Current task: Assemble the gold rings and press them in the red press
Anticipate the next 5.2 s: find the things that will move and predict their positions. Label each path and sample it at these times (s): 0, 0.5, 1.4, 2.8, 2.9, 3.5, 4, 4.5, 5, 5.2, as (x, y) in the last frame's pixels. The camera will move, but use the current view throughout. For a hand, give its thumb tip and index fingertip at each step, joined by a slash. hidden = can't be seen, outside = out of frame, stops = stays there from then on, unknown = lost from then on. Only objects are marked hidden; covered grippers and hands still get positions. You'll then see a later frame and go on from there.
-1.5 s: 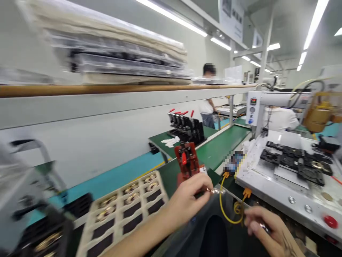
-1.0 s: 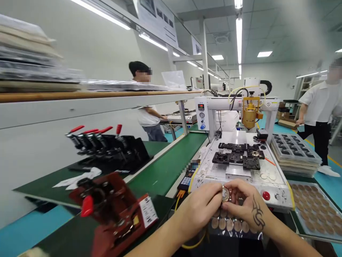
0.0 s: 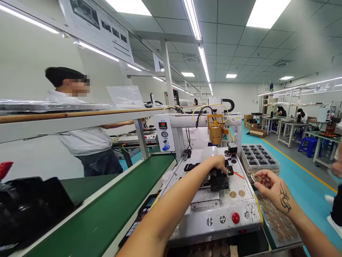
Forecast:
gold ring 1: (257, 178) (229, 167) (219, 166) stops
gold ring 2: (222, 166) (219, 158) (174, 227) outside outside outside outside outside outside outside
round gold disc 1: (233, 194) (233, 194) (233, 194) outside outside outside outside outside outside outside
left hand: (227, 168)/(226, 166) (223, 164)/(222, 160) (175, 235)/(182, 220) outside outside outside outside outside outside outside
right hand: (254, 183)/(255, 177) (227, 171)/(229, 168) (238, 180)/(239, 181) outside outside outside outside outside outside outside

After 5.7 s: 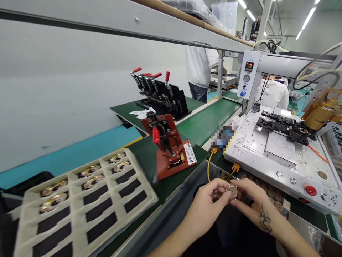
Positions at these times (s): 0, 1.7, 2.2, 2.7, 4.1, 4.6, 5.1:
gold ring 2: (232, 191) (179, 159) (172, 164) stops
gold ring 3: (176, 162) (157, 166) outside outside hidden hidden hidden
gold ring 4: (121, 167) (121, 167) (121, 167) (121, 167) (121, 167) (117, 169) (180, 169)
red-handled press lever: (156, 136) (156, 136) (156, 136) (84, 108) (154, 136) stops
left hand: (234, 192)/(233, 194) (163, 170)/(162, 166) (23, 224)/(33, 202) outside/(27, 235) outside (123, 164)/(118, 160) (172, 166)/(174, 169)
right hand: (232, 201)/(229, 183) (176, 162)/(178, 159) (173, 141)/(182, 147) (119, 83)/(119, 104) (210, 189)/(204, 173) unknown

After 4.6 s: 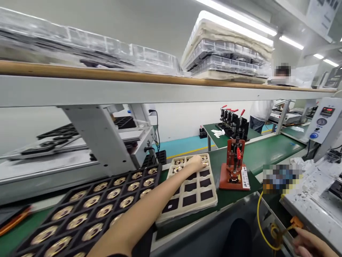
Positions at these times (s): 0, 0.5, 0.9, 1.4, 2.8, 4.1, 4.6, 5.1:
gold ring 4: (204, 164) (246, 185) outside outside outside outside stops
left hand: (208, 162)/(206, 159) (247, 178)/(248, 182) outside/(341, 242) outside outside outside outside/(340, 252) outside

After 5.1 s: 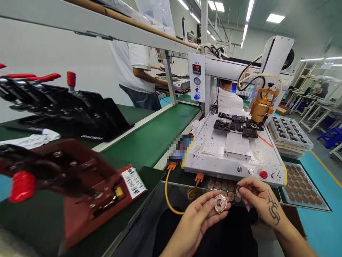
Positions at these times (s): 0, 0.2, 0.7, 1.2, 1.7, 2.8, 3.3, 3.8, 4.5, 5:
gold ring 1: (220, 203) (215, 206) (211, 209) (212, 211) (212, 212) (205, 205) (189, 217) (161, 220) (118, 201) (97, 210)
gold ring 2: (104, 207) (104, 207) (104, 207) (104, 207) (104, 207) (104, 207) (104, 207) (104, 207) (104, 207) (94, 213)
round gold disc 2: (239, 193) (229, 197) (224, 204) (211, 211) (207, 213) hidden (184, 220) (147, 234) (116, 203) hidden
left hand: (217, 198)/(223, 192) (211, 202)/(218, 194) (206, 207)/(215, 196) (208, 212)/(215, 199) (210, 212)/(217, 198) (205, 211)/(202, 191) (193, 214)/(192, 216) (55, 192)/(34, 223) (59, 221)/(46, 230) (96, 220)/(90, 219)
right hand: (240, 189)/(237, 187) (231, 195)/(233, 193) (231, 200)/(234, 208) (221, 208)/(225, 215) (218, 208)/(223, 217) (209, 205)/(210, 208) (197, 223)/(189, 207) (183, 212)/(170, 202) (139, 197)/(132, 189) (121, 200)/(115, 197)

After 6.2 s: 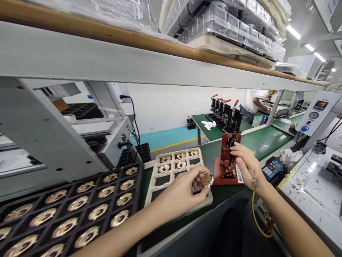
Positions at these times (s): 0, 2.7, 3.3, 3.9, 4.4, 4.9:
gold ring 5: (181, 164) (235, 174) outside hidden outside outside
left hand: (206, 188)/(210, 180) (230, 172)/(233, 176) outside outside outside outside

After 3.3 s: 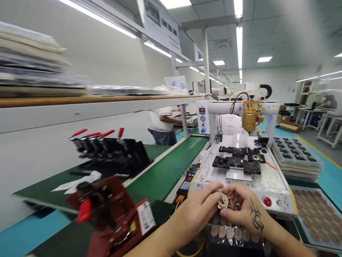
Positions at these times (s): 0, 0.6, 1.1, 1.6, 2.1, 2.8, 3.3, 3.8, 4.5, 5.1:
gold ring 4: (256, 157) hidden hidden (241, 147) (231, 171) (250, 243) (250, 239) (253, 235) (233, 240) (232, 244)
gold ring 5: (223, 201) (303, 179) (286, 162) (257, 155) (255, 153) (251, 150) stops
round gold disc 3: hidden hidden hidden hidden hidden hidden hidden (276, 246) (252, 244) (239, 249)
left hand: (218, 204)/(227, 197) (259, 155)/(257, 152) (262, 150)/(259, 149) (245, 154)/(246, 150) (227, 180)/(233, 171) outside/(255, 242) (251, 255)/(256, 244) (254, 248)/(257, 236) (230, 236)/(236, 231) (228, 243)/(237, 233)
right hand: (221, 213)/(220, 197) (295, 187)/(294, 178) (279, 166)/(279, 163) (254, 156)/(255, 156) (255, 155)/(257, 156) (266, 228)/(262, 226) (263, 242)/(255, 236) (277, 250)/(274, 249) (253, 237)/(256, 245) (241, 240)/(247, 255)

